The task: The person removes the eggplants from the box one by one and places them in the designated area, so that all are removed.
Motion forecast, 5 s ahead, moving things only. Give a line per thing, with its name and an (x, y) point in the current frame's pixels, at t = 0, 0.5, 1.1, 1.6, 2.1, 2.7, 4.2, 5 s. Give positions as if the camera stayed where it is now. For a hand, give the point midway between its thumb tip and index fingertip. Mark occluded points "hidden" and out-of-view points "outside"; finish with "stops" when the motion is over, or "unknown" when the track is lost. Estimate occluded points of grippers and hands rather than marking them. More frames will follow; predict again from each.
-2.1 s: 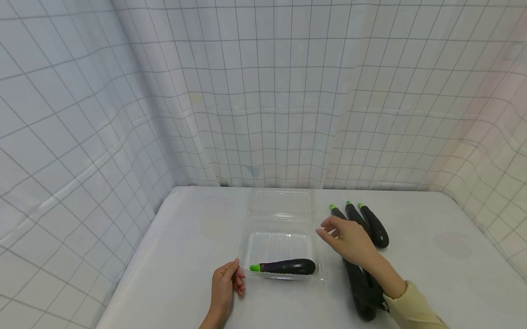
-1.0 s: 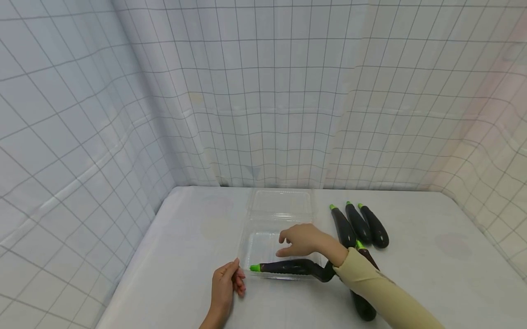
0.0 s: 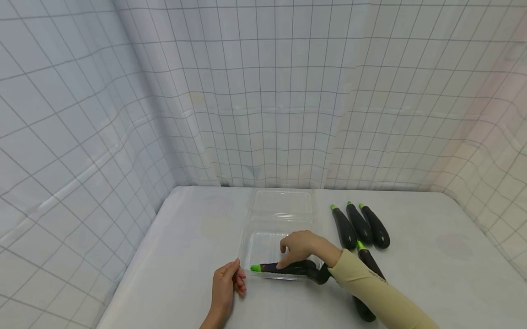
dark purple eggplant with green stem: (287, 268) (287, 268) (287, 268) (287, 268) (287, 266) (287, 266) (288, 260) (290, 256)

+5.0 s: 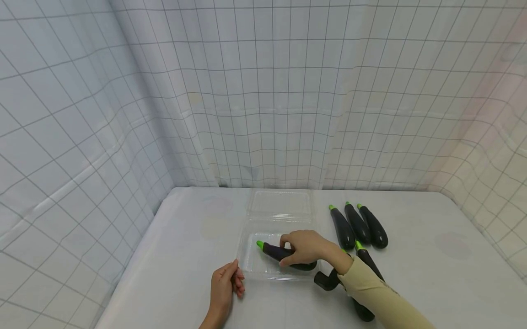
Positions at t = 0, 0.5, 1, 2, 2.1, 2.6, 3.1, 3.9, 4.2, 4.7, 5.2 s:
dark purple eggplant with green stem: (288, 257) (289, 255) (290, 252) (292, 242) (292, 241) (300, 234) (311, 230) (335, 228) (344, 231) (357, 236) (374, 246)
right hand: (273, 257) (273, 255) (274, 251) (277, 241) (278, 240) (285, 232) (296, 226) (323, 225) (333, 227) (346, 231) (360, 239)

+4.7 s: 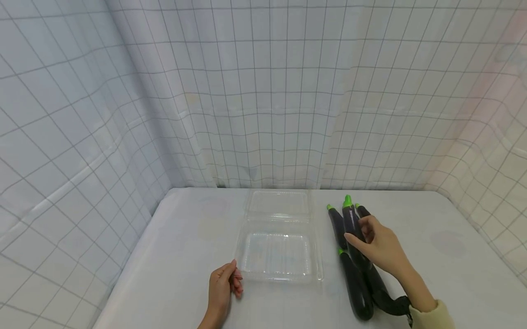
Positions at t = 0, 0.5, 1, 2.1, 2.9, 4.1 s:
dark purple eggplant with green stem: (355, 235) (371, 245) (386, 261) (393, 280) stops
right hand: (344, 230) (357, 239) (370, 252) (377, 269) stops

